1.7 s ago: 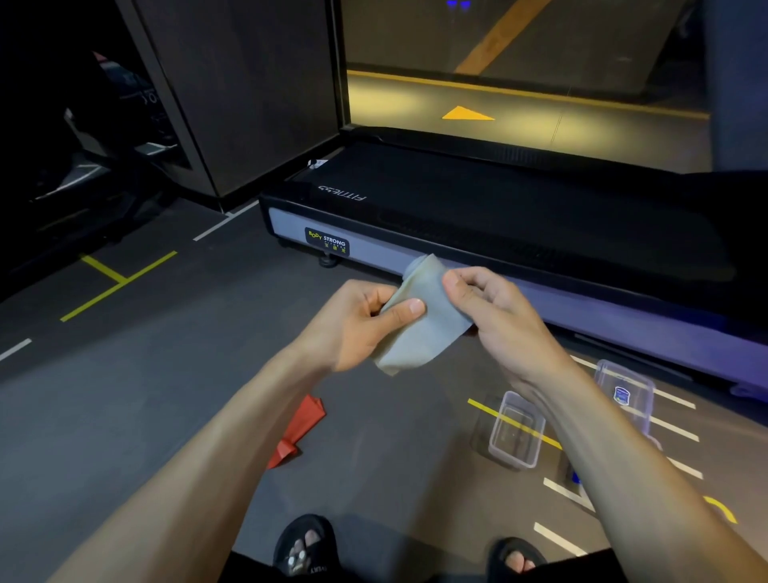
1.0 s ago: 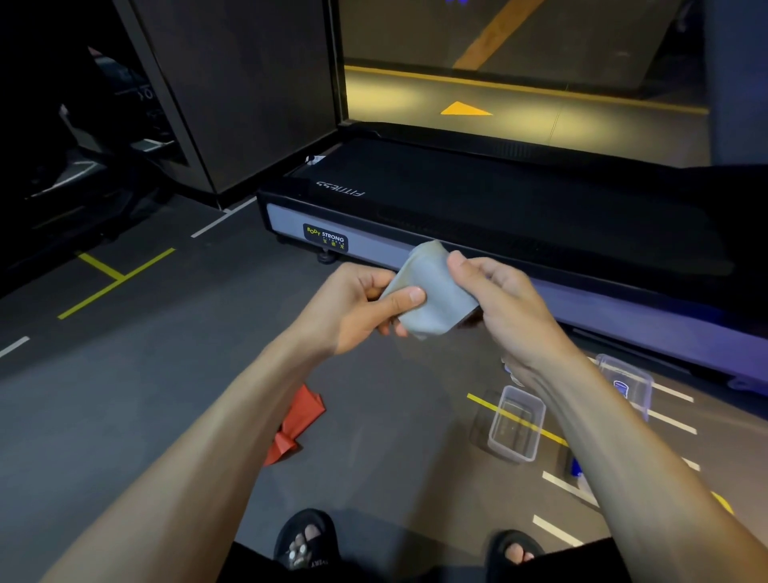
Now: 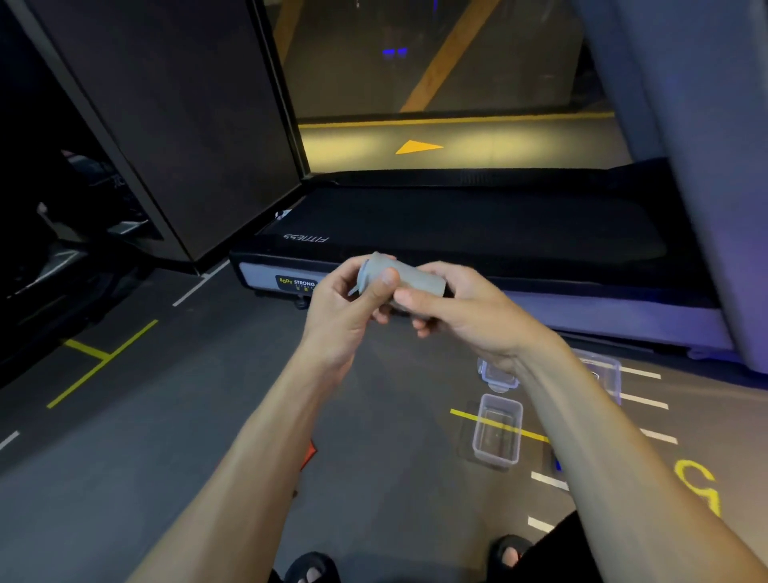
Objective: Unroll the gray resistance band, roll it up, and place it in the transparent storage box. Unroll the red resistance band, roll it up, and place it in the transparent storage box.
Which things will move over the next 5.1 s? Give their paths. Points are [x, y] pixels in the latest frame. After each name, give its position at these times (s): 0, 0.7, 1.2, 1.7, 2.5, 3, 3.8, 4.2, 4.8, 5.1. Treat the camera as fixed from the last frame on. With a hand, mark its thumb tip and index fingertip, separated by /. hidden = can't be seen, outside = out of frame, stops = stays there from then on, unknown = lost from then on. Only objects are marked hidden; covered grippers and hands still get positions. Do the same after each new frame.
gray resistance band: [402, 281] [472, 336] [514, 406] [529, 415] [587, 419] [580, 417] [577, 419] [569, 407] hidden hidden
long red resistance band: [310, 453] [310, 453] [310, 453] [310, 453] [310, 453] [310, 453] [310, 453] [310, 453] [310, 453] [270, 452]
left hand: [397, 270]/[396, 266] [456, 344]/[461, 321] [506, 418]/[511, 402] [527, 431]/[526, 424] [526, 437]/[532, 428] [520, 438]/[528, 432] [517, 445]/[525, 439] [500, 438]/[508, 433] [377, 439]/[381, 435] [312, 477]/[302, 465]
right hand: [395, 294]/[396, 290] [485, 353]/[478, 337] [514, 421]/[521, 414] [536, 423]/[533, 430] [577, 419]/[590, 425] [576, 411]/[583, 423] [581, 423]/[584, 430] [544, 418]/[546, 421] [386, 416]/[387, 420] [357, 427]/[359, 431]

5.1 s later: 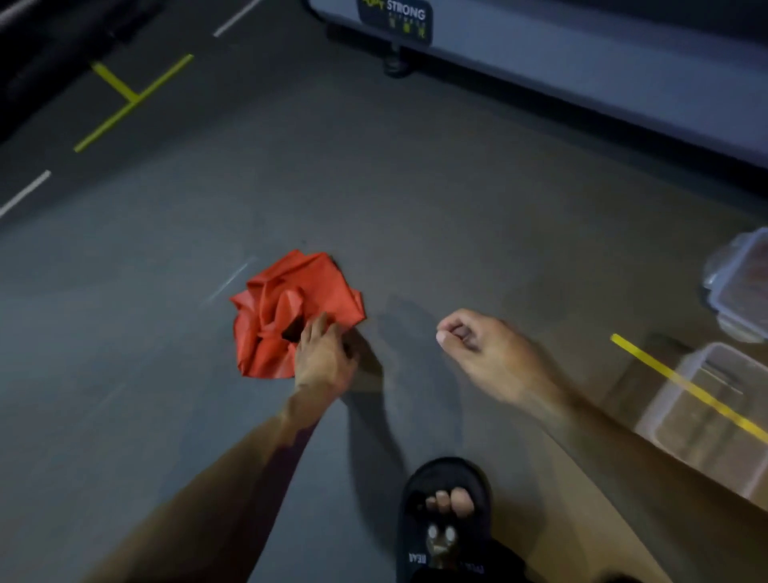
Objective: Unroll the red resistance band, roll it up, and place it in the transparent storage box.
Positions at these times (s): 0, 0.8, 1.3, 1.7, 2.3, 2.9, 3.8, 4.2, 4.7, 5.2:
long red resistance band: [300, 301] [382, 339] [609, 304] [520, 344] [578, 222] [638, 265] [548, 255] [698, 215] [620, 238] [576, 274]
small red resistance band: hidden [270, 289] [347, 318] [464, 375] [464, 375] [499, 377] [468, 363] hidden hidden hidden
left hand: [353, 356]/[343, 331] [476, 333]/[490, 303] [434, 350]/[434, 348] [528, 267]/[571, 251] [536, 221]/[521, 236] [480, 371]/[480, 331] [506, 338]/[482, 257] unknown
right hand: [441, 333]/[442, 338] [492, 335]/[477, 319] [696, 234]/[657, 233] [526, 312]/[535, 290] [652, 223]/[650, 206] [700, 246]/[674, 230] [699, 154]/[651, 99] unknown

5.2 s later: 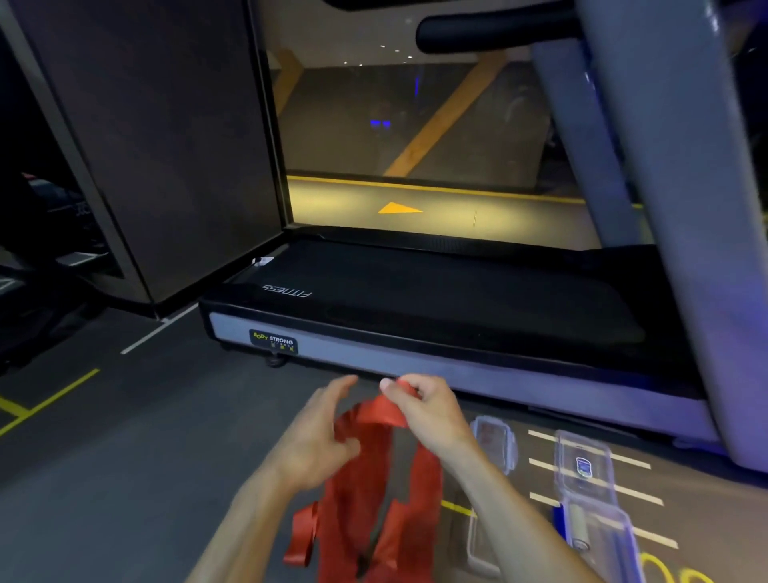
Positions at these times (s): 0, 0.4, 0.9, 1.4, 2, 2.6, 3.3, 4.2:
long red resistance band: [372, 463] [357, 424] [357, 369] [370, 436] [327, 387] [374, 466] [357, 448] [369, 474]
left hand: [353, 442]/[358, 379] [339, 377]/[352, 362] [300, 378]/[298, 367] [347, 385]/[365, 374] [272, 371]/[288, 345] [364, 414]/[358, 427] [347, 381]/[344, 369] [376, 424]/[352, 415]
right hand: [380, 381]/[398, 409] [363, 455]/[371, 429] [405, 387]/[403, 399] [371, 453]/[377, 434] [378, 420]/[387, 436] [376, 387]/[373, 388] [360, 409]/[360, 395] [372, 407]/[383, 404]

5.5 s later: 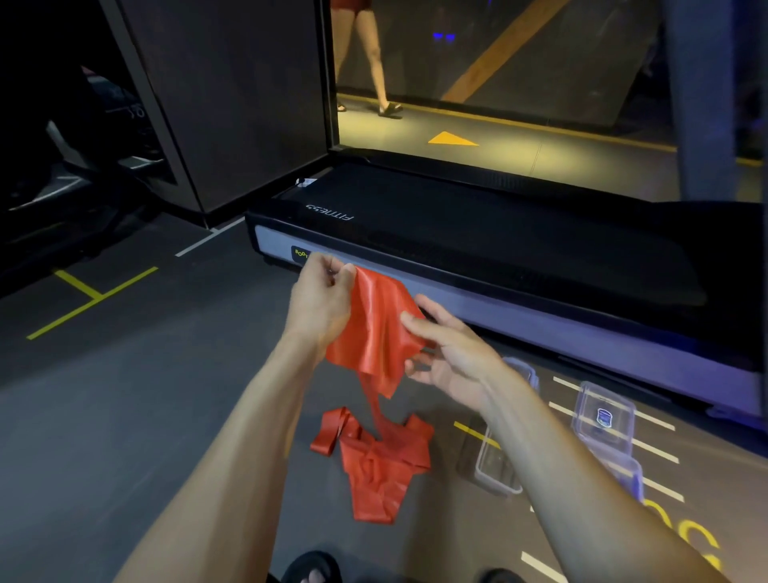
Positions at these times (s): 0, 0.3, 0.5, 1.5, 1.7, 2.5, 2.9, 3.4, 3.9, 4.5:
long red resistance band: [376, 331] [385, 338] [366, 383] [400, 340] [387, 354] [406, 346] [400, 339] [395, 346] [392, 338] [406, 336]
left hand: [348, 262]/[346, 274] [339, 275]/[332, 265] [384, 319]/[391, 292] [384, 299]/[374, 303] [391, 301]/[380, 304] [381, 281]/[373, 297] [394, 289]/[389, 299] [390, 287]/[398, 285] [398, 294]/[396, 279] [396, 295]/[401, 287]
right hand: [396, 316]/[404, 294] [410, 314]/[406, 300] [399, 359]/[403, 350] [419, 334]/[409, 329] [398, 321]/[395, 303] [450, 281]/[450, 287] [426, 295]/[415, 287] [418, 304]/[412, 301] [400, 309]/[404, 309] [414, 284]/[421, 289]

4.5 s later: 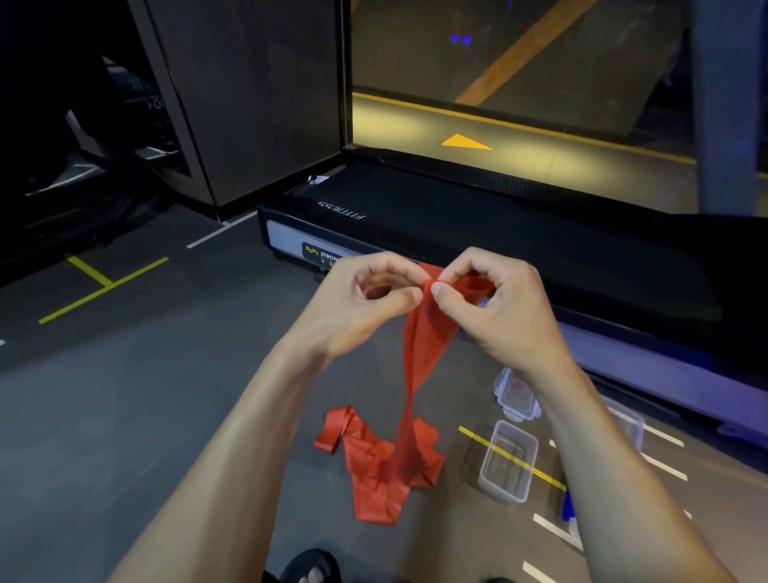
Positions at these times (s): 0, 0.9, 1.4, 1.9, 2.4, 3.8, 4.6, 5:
long red resistance band: [425, 339] [437, 341] [436, 339] [439, 339] [438, 338] [457, 319] [435, 300] [433, 304]
left hand: [416, 297]/[421, 289] [426, 283]/[421, 282] [425, 278]/[428, 259] [426, 284]/[434, 272] [425, 282]/[437, 276] [429, 313]/[445, 284] [427, 322]/[447, 320] [401, 353]/[403, 354]
right hand: [435, 286]/[442, 291] [445, 274]/[459, 285] [448, 267]/[463, 285] [451, 264]/[460, 280] [448, 263]/[462, 281] [467, 250]/[471, 253] [476, 187]/[472, 191] [492, 188]/[492, 192]

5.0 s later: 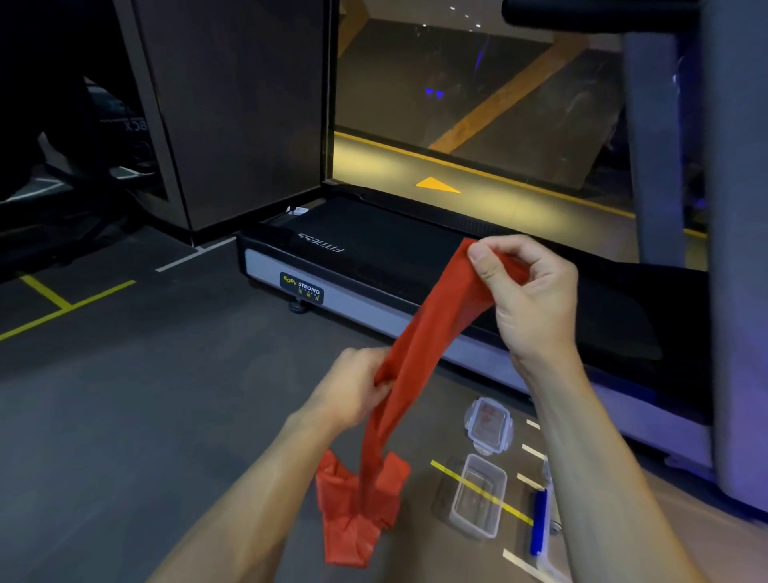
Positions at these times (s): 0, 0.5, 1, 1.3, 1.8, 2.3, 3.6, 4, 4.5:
long red resistance band: [420, 343] [430, 355] [446, 368] [459, 366] [472, 377] [456, 382] [467, 387] [478, 377] [464, 396]
left hand: [385, 387]/[389, 388] [407, 362]/[389, 359] [431, 365]/[440, 357] [430, 387]/[445, 387] [432, 400]/[397, 424] [413, 426]/[392, 432] [445, 420]/[444, 426] [439, 415]/[434, 429] [422, 415]/[424, 410]
right hand: [475, 246]/[476, 251] [465, 251]/[466, 258] [469, 247]/[469, 255] [492, 246]/[491, 254] [586, 271]/[583, 275] [548, 293]/[545, 296] [511, 285]/[511, 285] [552, 279]/[552, 283] [565, 291]/[562, 298]

